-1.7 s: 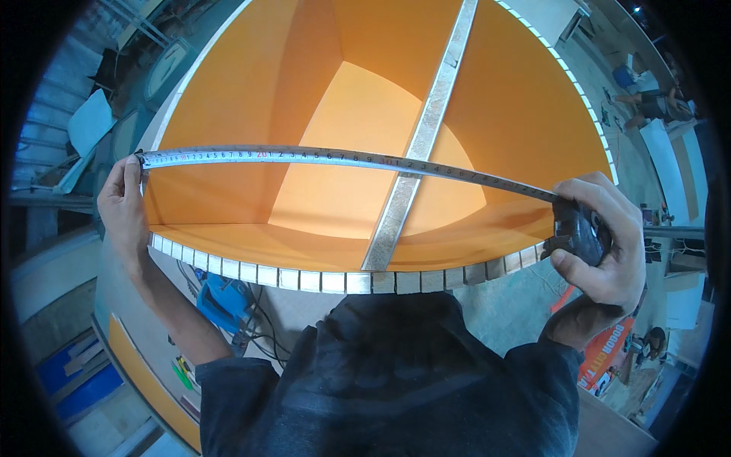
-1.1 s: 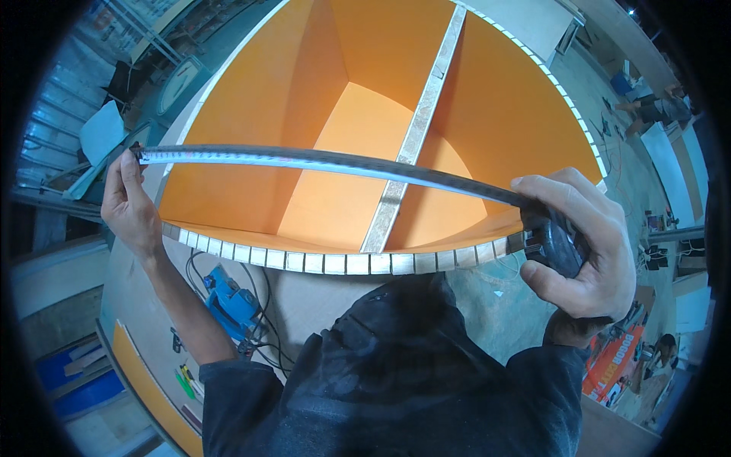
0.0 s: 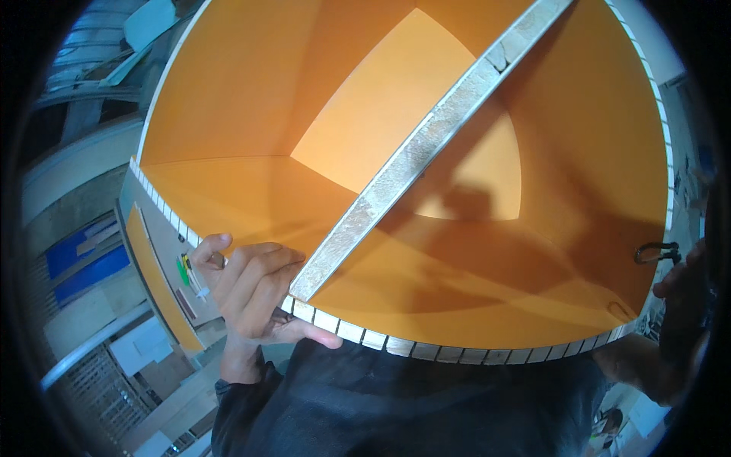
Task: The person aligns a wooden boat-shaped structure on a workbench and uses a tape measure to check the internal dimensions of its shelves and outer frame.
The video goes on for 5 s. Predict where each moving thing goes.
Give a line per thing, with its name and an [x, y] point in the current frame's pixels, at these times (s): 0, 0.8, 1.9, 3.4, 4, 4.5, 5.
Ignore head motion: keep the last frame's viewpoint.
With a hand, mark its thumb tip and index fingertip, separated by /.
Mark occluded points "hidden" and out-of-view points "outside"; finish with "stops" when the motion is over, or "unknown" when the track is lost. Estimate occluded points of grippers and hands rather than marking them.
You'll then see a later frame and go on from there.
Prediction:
black tape measure: [689, 303] [694, 237] [676, 210] [675, 213] [673, 219] [660, 235] [669, 227]
boat-shaped wooden shelf with orange interior: [411, 171] [411, 166] [440, 135] [432, 107] [444, 120] [441, 112] [445, 104]
left hand: [352, 338]/[297, 272] [363, 339]/[293, 261] [375, 332]/[304, 287] [352, 284]/[258, 262] [352, 288]/[258, 279] [319, 306]/[248, 302] [314, 302]/[252, 289]
right hand: [697, 269]/[701, 206] [707, 260]/[703, 175] [688, 225]/[668, 136] [686, 239]/[658, 134] [682, 246]/[654, 141] [645, 263]/[650, 178] [654, 259]/[656, 170]

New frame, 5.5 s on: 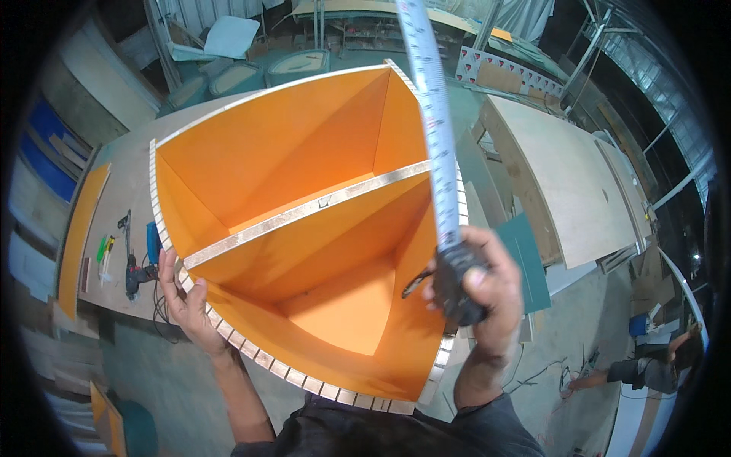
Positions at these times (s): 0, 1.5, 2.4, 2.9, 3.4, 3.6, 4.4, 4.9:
black tape measure: [459, 283] [499, 224] [486, 225] [485, 226] [490, 232] [487, 232] [479, 231] [495, 245]
left hand: [195, 279]/[172, 249] [194, 275]/[172, 246] [197, 276]/[176, 244] [200, 277]/[177, 244] [202, 277]/[176, 243] [203, 277]/[176, 241] [198, 275]/[176, 242] [209, 272]/[176, 242]
right hand: [467, 270]/[453, 233] [489, 194]/[487, 211] [479, 195]/[475, 215] [478, 197]/[473, 212] [485, 201]/[480, 220] [482, 204]/[477, 217] [476, 208]/[476, 219] [509, 205]/[473, 206]

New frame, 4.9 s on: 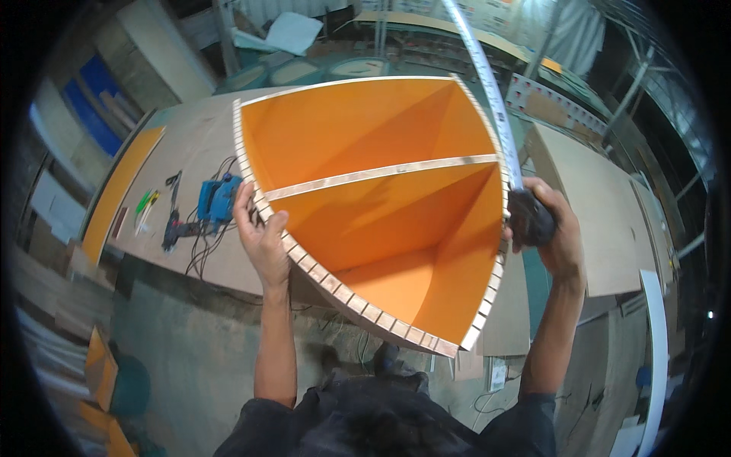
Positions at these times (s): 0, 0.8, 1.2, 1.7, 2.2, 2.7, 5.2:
black tape measure: [530, 218] [498, 201] [499, 197] [505, 202] [495, 210] [505, 210] [534, 223]
left hand: [280, 215]/[253, 184] [275, 217]/[241, 189] [261, 245]/[264, 222] [263, 233]/[256, 206] [267, 233]/[257, 210] [276, 250]/[273, 182] unknown
right hand: [542, 185]/[514, 187] [514, 175]/[495, 165] [517, 175]/[497, 159] [528, 181]/[502, 161] [510, 189]/[492, 170] [526, 192]/[504, 171] [565, 203]/[532, 177]

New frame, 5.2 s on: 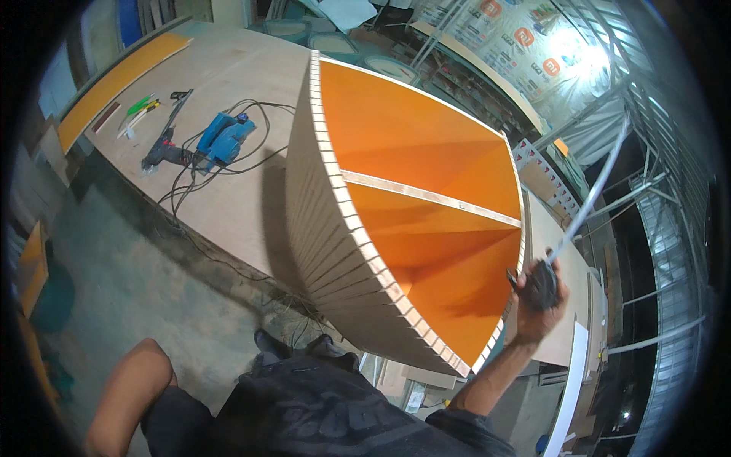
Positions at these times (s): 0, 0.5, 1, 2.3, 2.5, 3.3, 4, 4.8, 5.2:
black tape measure: [539, 287] [400, 372] [219, 249] hidden hidden hidden hidden hidden hidden
right hand: [568, 281]/[549, 253] [441, 372]/[398, 326] [222, 226]/[214, 238] [88, 213]/[93, 208] [94, 195]/[100, 187] [123, 225]/[123, 221] [91, 281]/[95, 278] [62, 329]/[66, 327] [51, 371]/[55, 370]

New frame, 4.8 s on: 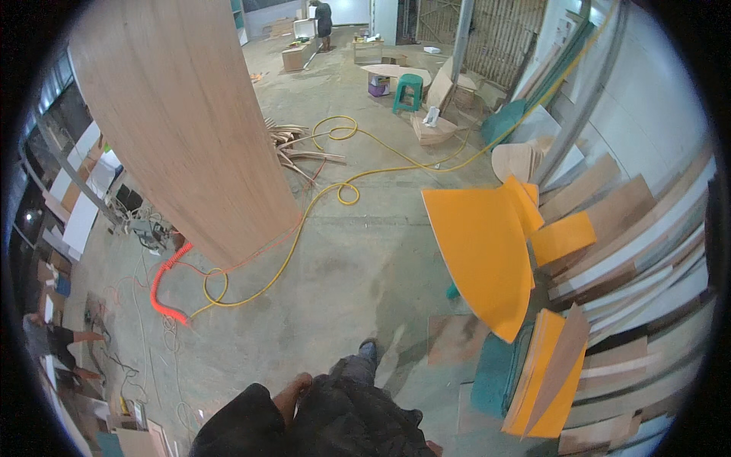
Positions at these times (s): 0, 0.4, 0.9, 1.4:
left hand: [307, 391]/[305, 390] [353, 296]/[349, 298] [340, 259]/[334, 266] [357, 203]/[353, 210]
right hand: [426, 433]/[424, 433] [445, 351]/[441, 353] [441, 272]/[439, 275] [450, 196]/[450, 199]

